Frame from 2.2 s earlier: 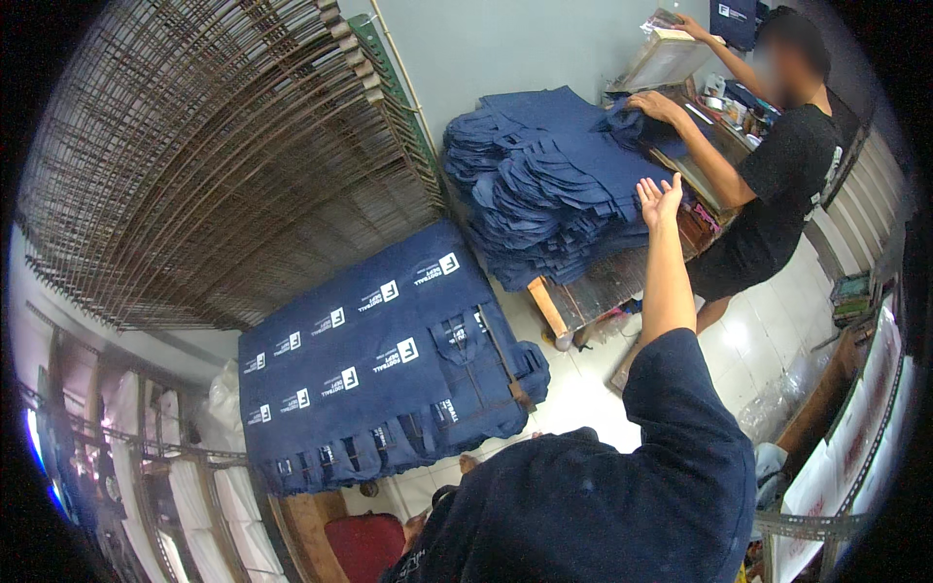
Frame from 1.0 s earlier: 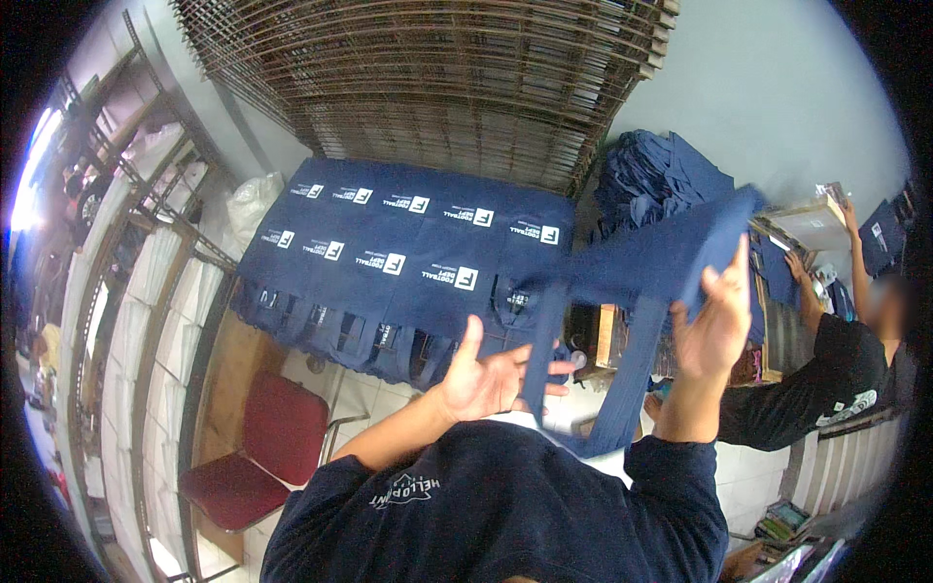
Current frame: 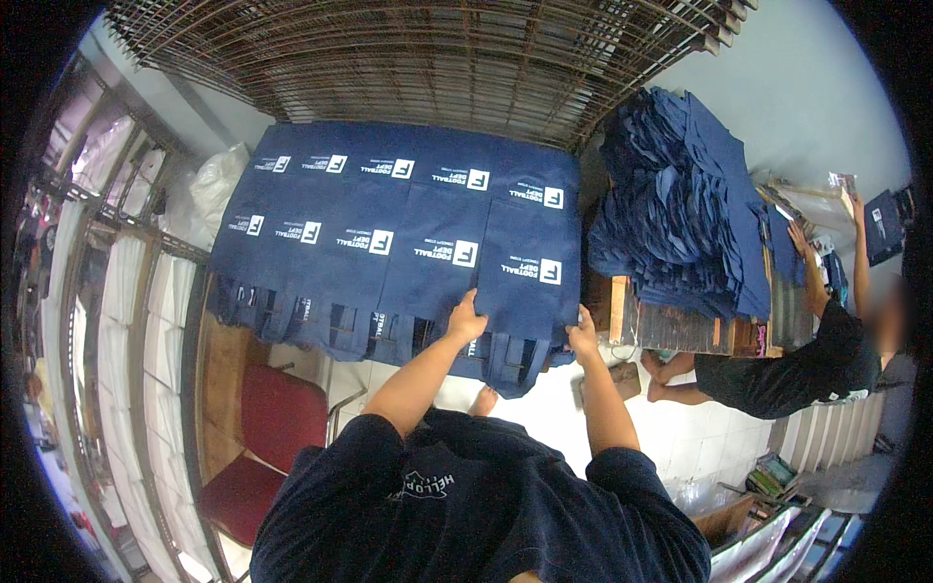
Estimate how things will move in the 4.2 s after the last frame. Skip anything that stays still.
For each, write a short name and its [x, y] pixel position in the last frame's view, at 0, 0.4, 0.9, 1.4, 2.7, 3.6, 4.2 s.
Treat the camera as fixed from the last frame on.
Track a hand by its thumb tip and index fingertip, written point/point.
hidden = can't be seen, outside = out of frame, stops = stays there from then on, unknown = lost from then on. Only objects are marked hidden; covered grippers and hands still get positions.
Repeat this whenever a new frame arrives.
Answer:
left hand: [485, 315]/[473, 288] [483, 319]/[472, 290] [476, 320]/[469, 291] [474, 320]/[464, 292] [403, 403]/[398, 391] [488, 358]/[507, 309] [537, 360]/[557, 318]
right hand: [568, 326]/[577, 303] [569, 328]/[578, 309] [565, 330]/[575, 310] [561, 332]/[569, 320] [595, 395]/[604, 390] [598, 379]/[612, 363] [702, 315]/[704, 312]

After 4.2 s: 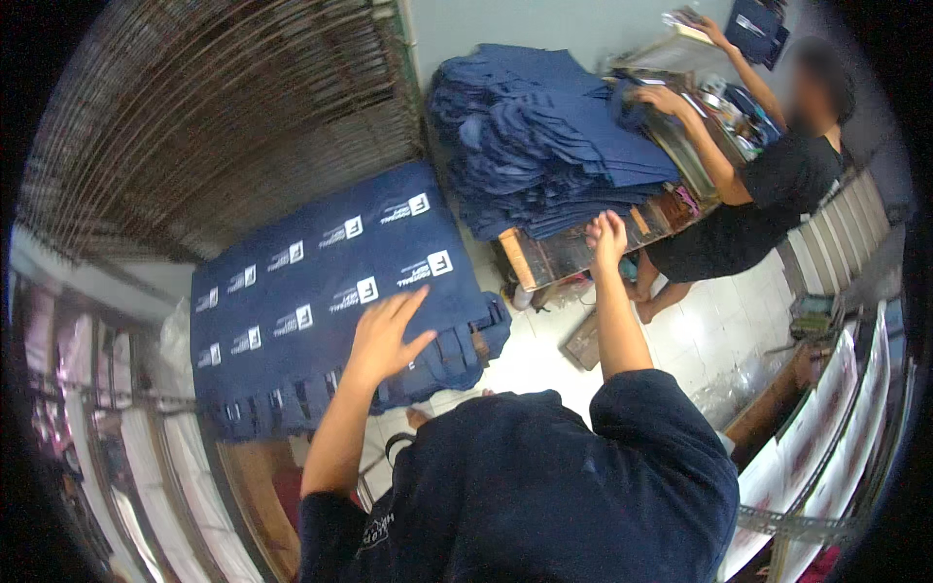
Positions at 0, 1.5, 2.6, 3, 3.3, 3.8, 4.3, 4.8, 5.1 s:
navy tote bag with white logo: [633, 108] [517, 106] [231, 307] [188, 356] [168, 386] [232, 405] [231, 402] [229, 400] [238, 401]
left hand: [429, 337]/[422, 293] [412, 270]/[408, 202] [189, 316]/[159, 317] [156, 360]/[141, 360] [162, 418]/[152, 423] [238, 437]/[225, 438] [238, 437]/[227, 438] [238, 436]/[227, 434] [239, 445]/[236, 450]
right hand: [602, 216]/[607, 213] [525, 50]/[518, 30] [329, 323]/[319, 352] [231, 343]/[240, 321] [230, 395]/[234, 358] [280, 414]/[283, 384] [283, 414]/[285, 385] [281, 414]/[284, 385] [296, 401]/[293, 384]

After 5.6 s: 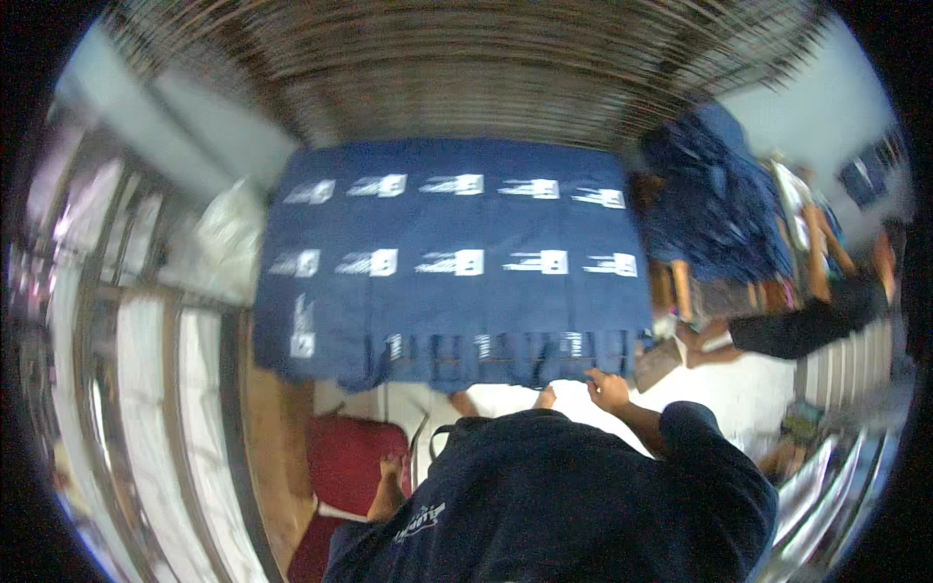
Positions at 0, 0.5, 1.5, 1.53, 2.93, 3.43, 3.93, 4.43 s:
navy tote bag with white logo: hidden hidden [805, 232] [805, 232] [698, 237] [475, 230] [401, 330] [394, 328]
left hand: [397, 449]/[386, 447] [424, 398]/[419, 391] [444, 423]/[433, 418] [443, 425]/[432, 420] [647, 206]/[649, 199] [360, 219]/[364, 212] [353, 363]/[339, 364] [353, 366]/[320, 370]
right hand: [590, 383]/[587, 373] [644, 377]/[647, 369] [804, 264]/[777, 257] [803, 261]/[774, 255] [817, 270]/[791, 248] [621, 310]/[612, 299] [524, 310]/[518, 295] [514, 308]/[511, 297]

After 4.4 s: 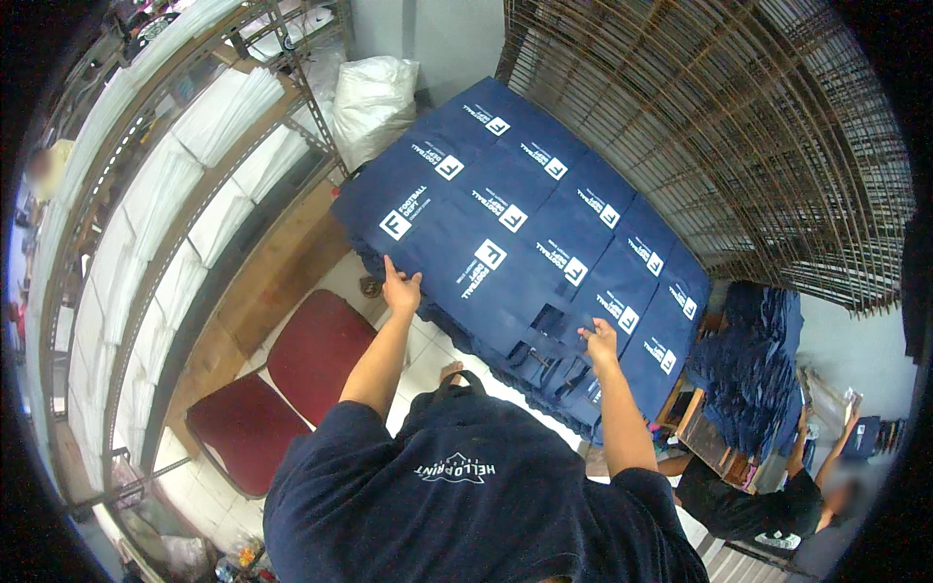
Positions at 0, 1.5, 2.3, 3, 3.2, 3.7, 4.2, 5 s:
left hand: [418, 276]/[386, 257] [405, 276]/[377, 257] [370, 347]/[350, 341] [429, 354]/[406, 328] [439, 369]/[418, 341] [443, 422]/[416, 405] [414, 447]/[389, 439] [461, 377]/[454, 365]
right hand: [582, 331]/[585, 322] [580, 336]/[586, 326] [616, 424]/[626, 419] [602, 455]/[610, 448] [600, 475]/[605, 470] [610, 463]/[612, 462] [619, 456]/[623, 448] [605, 483]/[609, 478]

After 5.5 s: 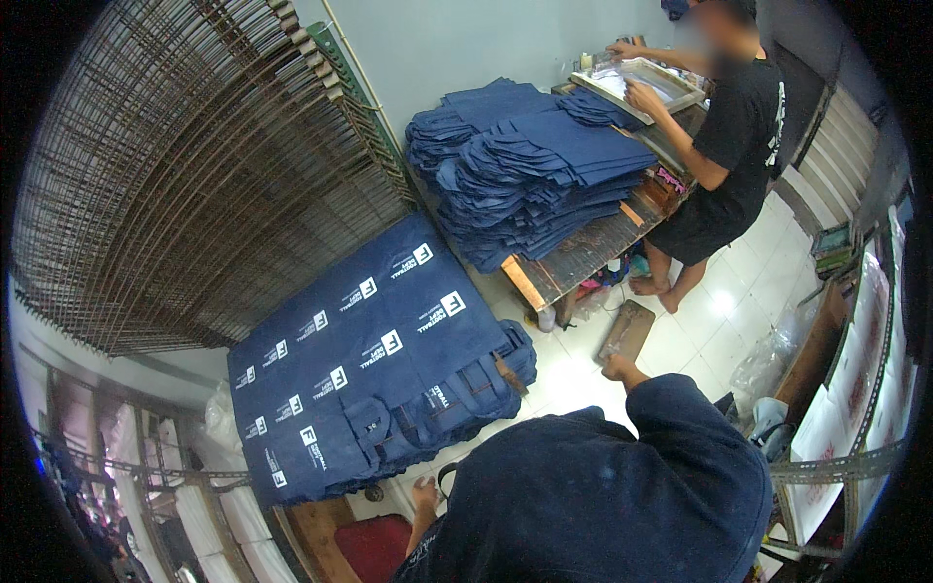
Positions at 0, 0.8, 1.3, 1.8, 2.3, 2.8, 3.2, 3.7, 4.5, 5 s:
navy tote bag with white logo: hidden hidden hidden [633, 86] [633, 86] [633, 86] [540, 114] [506, 91] [415, 244] [285, 372]
left hand: [434, 479]/[426, 477] [437, 487]/[434, 487] [436, 487]/[432, 486] [436, 490]/[431, 487] [431, 496]/[428, 494] [438, 518]/[432, 511] [429, 516]/[421, 516] [398, 383]/[395, 371] [417, 283]/[438, 283] [270, 296]/[274, 284]
right hand: [606, 371]/[608, 362] [595, 371]/[593, 360] [597, 373]/[596, 362] [582, 336]/[582, 323] [599, 203]/[603, 197] [617, 139]/[607, 155] [545, 131]/[547, 127] [563, 9]/[562, 4] [653, 135]/[619, 126] [503, 325]/[490, 332]

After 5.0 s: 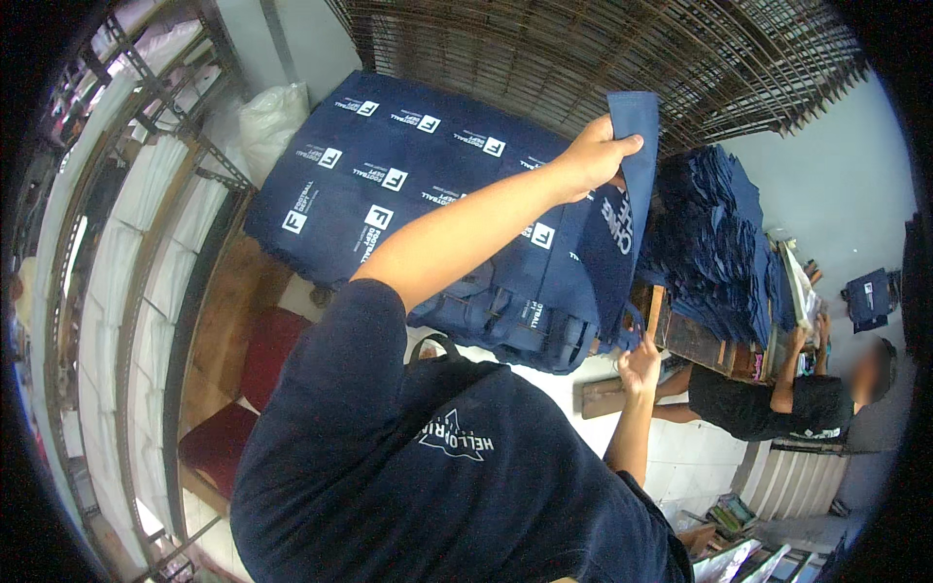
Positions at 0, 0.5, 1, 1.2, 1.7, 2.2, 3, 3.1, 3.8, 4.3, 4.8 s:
navy tote bag with white logo: [620, 219] [461, 229] [449, 263] [450, 263] [451, 265] [455, 267] stops
navy tote bag with white logo: hidden hidden hidden hidden hidden hidden [802, 302] [802, 302] [769, 249] [805, 266] [746, 330]
left hand: [640, 142]/[647, 139] [403, 245]/[397, 251] [388, 285]/[377, 279] [387, 290]/[376, 284] [380, 290]/[370, 283] [370, 288]/[357, 282] [387, 342]/[375, 333] [392, 337]/[376, 326] [384, 386]/[373, 370] [476, 295]/[462, 276] [641, 255]/[683, 287]
right hand: [653, 334]/[640, 327] [597, 309]/[604, 293] [578, 308]/[584, 296] [574, 309]/[582, 296] [569, 316]/[583, 301] [572, 317]/[594, 311] [701, 341]/[705, 340] [725, 338]/[728, 338] [742, 248]/[749, 238] [843, 266]/[849, 266] [783, 329]/[774, 305]

